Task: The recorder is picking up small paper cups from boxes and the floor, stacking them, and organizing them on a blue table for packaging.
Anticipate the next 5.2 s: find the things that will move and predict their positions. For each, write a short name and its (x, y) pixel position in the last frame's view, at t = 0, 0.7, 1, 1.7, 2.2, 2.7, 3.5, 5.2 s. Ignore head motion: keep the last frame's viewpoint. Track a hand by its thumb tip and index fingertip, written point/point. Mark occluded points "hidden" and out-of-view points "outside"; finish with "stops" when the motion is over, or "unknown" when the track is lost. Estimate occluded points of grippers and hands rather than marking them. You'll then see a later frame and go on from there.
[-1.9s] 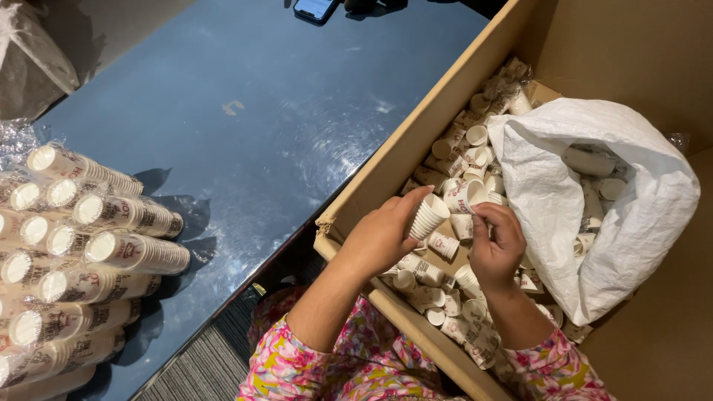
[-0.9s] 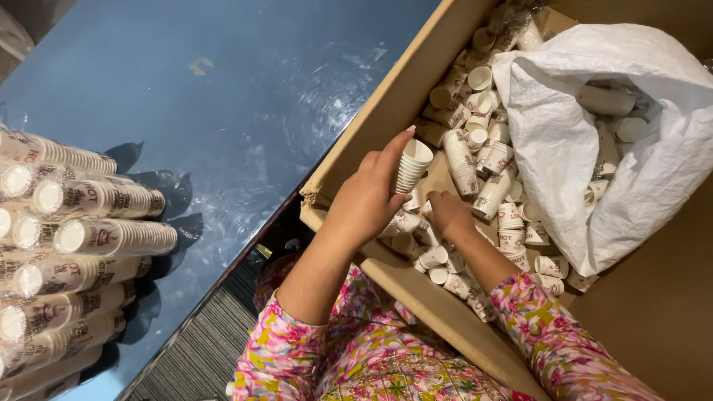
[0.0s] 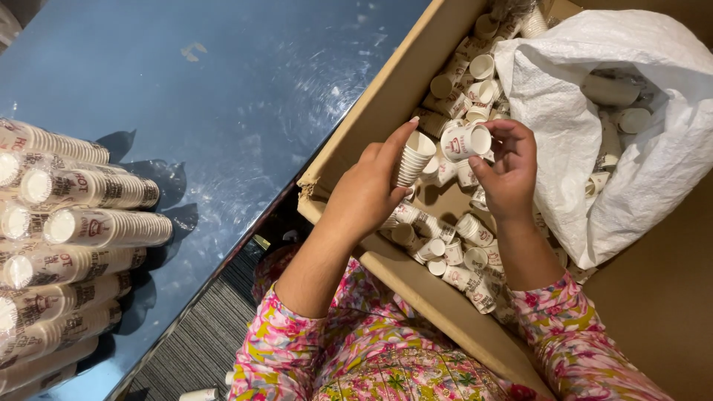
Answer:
stack of nested paper cups: (412, 160) (434, 184) (430, 181) (416, 169) (433, 185) (433, 181) (431, 179) (440, 172)
white woven sack: (607, 128) (607, 128) (607, 128) (607, 128) (607, 128) (588, 125) (614, 120) (608, 133)
small white paper cup: (465, 141) (450, 173) (446, 171) hidden hidden hidden hidden hidden
small white paper cup: hidden hidden hidden (462, 143) (445, 173) hidden hidden hidden
left hand: (406, 195)/(411, 121) (415, 215)/(437, 141) (414, 214)/(435, 149) (403, 203)/(415, 138) (409, 217)/(439, 158) (414, 215)/(437, 151) (414, 210)/(438, 147) (417, 208)/(445, 141)
right hand: (470, 160)/(496, 125) (460, 188)/(466, 176) (466, 175)/(480, 139) (461, 162)/(467, 145) (508, 143)/(572, 100) (537, 164)/(573, 146) (586, 141)/(616, 121) outside

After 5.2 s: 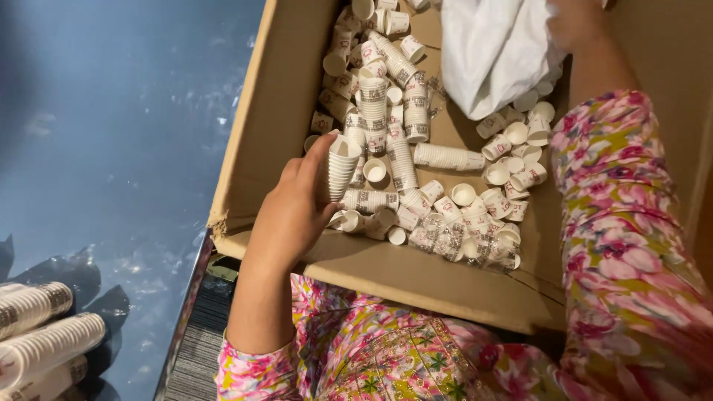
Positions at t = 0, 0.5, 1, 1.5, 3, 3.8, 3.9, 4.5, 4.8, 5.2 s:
stack of nested paper cups: (342, 167) (341, 161) (350, 165) (360, 157) (356, 155) (359, 176) (354, 171) (220, 363) outside outside
white woven sack: (496, 50) (453, 43) (468, 39) (468, 39) (468, 39) (468, 39) (468, 39) hidden hidden hidden
small white paper cup: hidden hidden hidden hidden hidden (487, 153) (494, 158) (269, 325) outside outside
small white paper cup: hidden hidden hidden hidden hidden (493, 141) (501, 147) (305, 313) outside outside
left hand: (339, 210)/(329, 136) (342, 200)/(335, 133) (348, 202)/(344, 136) (361, 196)/(353, 129) (351, 195)/(347, 119) (348, 206)/(360, 138) (348, 202)/(354, 137) (256, 367)/(176, 379) outside outside
right hand: (616, 2)/outside (489, 19)/(489, 14) (577, 52)/(596, 37) (507, 96)/(516, 88) (476, 136)/(466, 112) (492, 142)/(487, 130) (500, 146)/(492, 139) (286, 304)/(277, 296) outside outside

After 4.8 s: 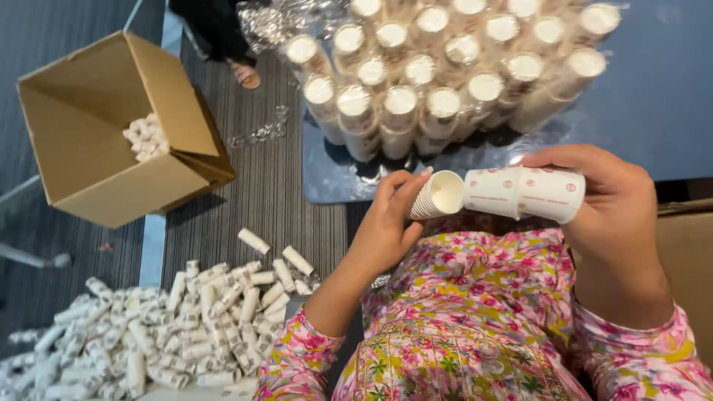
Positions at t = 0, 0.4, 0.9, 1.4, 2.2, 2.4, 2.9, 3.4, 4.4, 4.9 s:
stack of nested paper cups: (436, 195) (381, 203) (385, 203) (388, 197) (423, 187) (428, 178) (426, 179) (462, 195) outside outside
small white paper cup: (492, 192) (395, 196) (396, 200) hidden hidden hidden hidden hidden hidden hidden
small white paper cup: (550, 195) (410, 195) (452, 176) (418, 195) (427, 186) (431, 176) (429, 178) (471, 195) hidden hidden
left hand: (420, 224)/(426, 173) (401, 231)/(377, 171) (402, 226)/(385, 180) (408, 222)/(391, 172) (426, 212)/(423, 162) (432, 204)/(429, 153) (429, 206)/(426, 154) (463, 221)/(467, 169) outside outside
right hand: (538, 185)/(541, 166) (414, 187)/(399, 173) (452, 166)/(447, 153) (427, 179)/(417, 167) (628, 231)/(645, 205) outside outside outside outside outside

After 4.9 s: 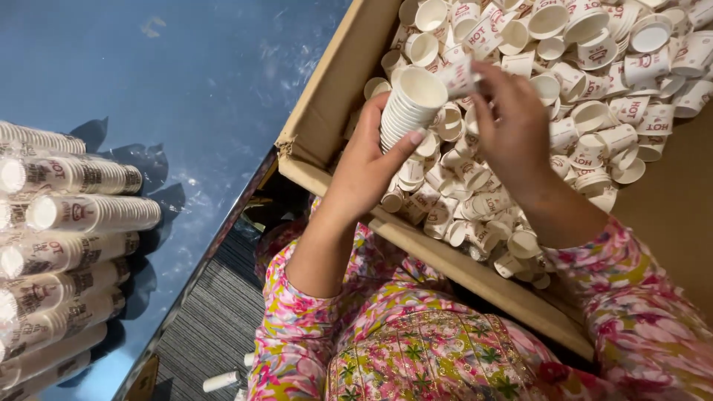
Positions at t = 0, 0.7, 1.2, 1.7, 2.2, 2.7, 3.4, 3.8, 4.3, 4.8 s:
stack of nested paper cups: (410, 109) (402, 101) (415, 118) (422, 113) (423, 118) (428, 133) (435, 148) (436, 137) (436, 133) (418, 106)
small white paper cup: (459, 77) (413, 81) hidden hidden hidden hidden hidden hidden hidden hidden
small white paper cup: hidden hidden (466, 82) (437, 97) hidden hidden hidden hidden hidden hidden
small white paper cup: hidden hidden hidden hidden (492, 92) (504, 109) (458, 146) (453, 133) (450, 127) hidden
left hand: (419, 136)/(400, 95) (412, 129)/(388, 88) (429, 145)/(403, 103) (428, 149)/(408, 98) (429, 151)/(411, 103) (428, 163)/(416, 110) (427, 177)/(430, 123) (430, 169)/(425, 114) (433, 163)/(429, 110) (424, 137)/(406, 102)
right hand: (477, 106)/(476, 77) (411, 150)/(411, 144) (498, 87)/(504, 74) (448, 144)/(442, 118) (504, 99)/(494, 77) (537, 87)/(550, 82) (466, 133)/(460, 121) (494, 101)/(484, 88) (568, 57)/(577, 44) (659, 71)/(657, 56)

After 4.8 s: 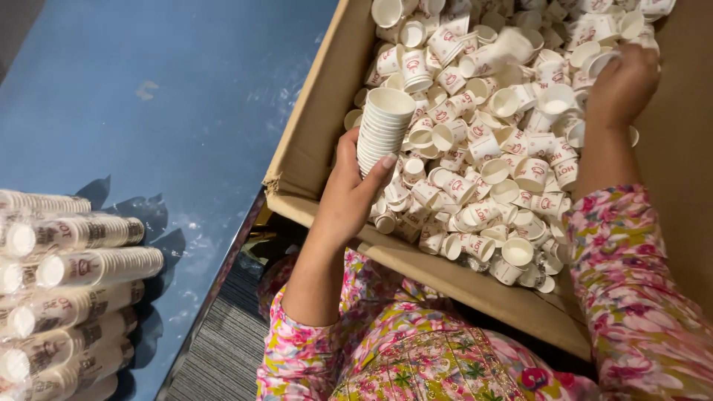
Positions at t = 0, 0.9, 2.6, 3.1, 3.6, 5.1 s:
stack of nested paper cups: (382, 131) (407, 142) hidden hidden hidden (523, 66)
clear printed plastic sleeve: hidden hidden (69, 362) outside (388, 170) (438, 201)
small white paper cup: (603, 65) (428, 118) hidden hidden hidden hidden
left hand: (391, 160)/(371, 129) (416, 184)/(367, 104) (39, 397)/(44, 395) outside (382, 209)/(389, 189) (459, 140)/(443, 86)
right hand: (621, 66)/(616, 53) (407, 213)/(428, 114) unknown

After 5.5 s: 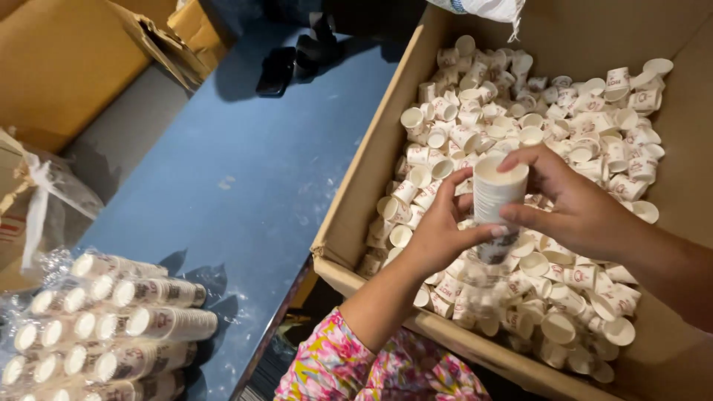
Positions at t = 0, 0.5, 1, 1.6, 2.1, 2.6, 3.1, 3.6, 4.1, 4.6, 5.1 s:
stack of nested paper cups: (498, 200) (500, 226) (491, 233) (485, 226) (499, 266) (484, 252) (487, 249) (472, 261) (477, 279) (481, 264) (474, 297)
clear printed plastic sleeve: (490, 256) (496, 245) (493, 240) (488, 226) (499, 265) (484, 252) (487, 246) (472, 254) (478, 277) (481, 259) (474, 295)
left hand: (498, 231)/(475, 171) (495, 258)/(486, 180) (501, 260)/(489, 178) (489, 224)/(476, 200) (498, 240)/(488, 225) (478, 221)/(468, 226) (496, 238)/(490, 215) (466, 213)/(466, 212) (459, 209)/(445, 202) (499, 244)/(482, 209) (481, 236)/(473, 239)
right hand: (510, 208)/(509, 171) (512, 211)/(498, 176) (493, 228)/(497, 199) (507, 214)/(501, 198) (509, 234)/(499, 221) (513, 276)/(496, 246) (513, 230)/(515, 215) (507, 233)/(504, 180) (486, 272)/(476, 215) (508, 237)/(509, 196) (495, 262)/(474, 203)

